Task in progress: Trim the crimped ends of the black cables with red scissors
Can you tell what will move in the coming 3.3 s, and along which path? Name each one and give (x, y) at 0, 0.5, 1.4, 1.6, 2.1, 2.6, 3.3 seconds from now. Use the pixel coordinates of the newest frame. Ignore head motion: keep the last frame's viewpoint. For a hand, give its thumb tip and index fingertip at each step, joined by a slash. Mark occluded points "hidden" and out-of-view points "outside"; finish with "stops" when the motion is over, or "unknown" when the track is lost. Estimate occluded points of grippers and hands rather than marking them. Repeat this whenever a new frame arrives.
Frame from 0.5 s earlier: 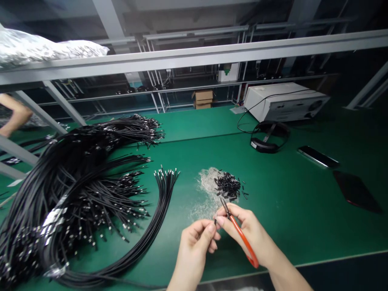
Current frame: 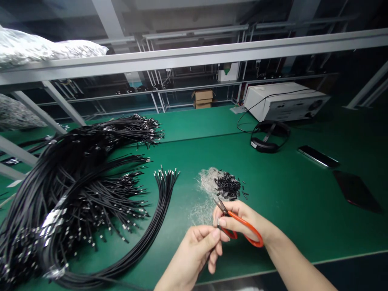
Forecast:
red-handled scissors: (238, 224) (233, 238) (237, 234) (233, 236) (249, 246) (238, 242) (232, 234)
single black cable: (218, 228) (210, 220) (213, 217) stops
left hand: (221, 230)/(229, 240) (214, 226)/(215, 221) (216, 219)/(214, 220) (218, 219)/(215, 220) (215, 220)/(212, 221) (217, 221)/(214, 222) (218, 220)/(215, 223)
right hand: (220, 222)/(219, 225) (217, 221)/(217, 216) (227, 220)/(222, 214) (227, 222)/(220, 217) (234, 233)/(235, 231) (231, 227)/(228, 226) (230, 219)/(225, 221)

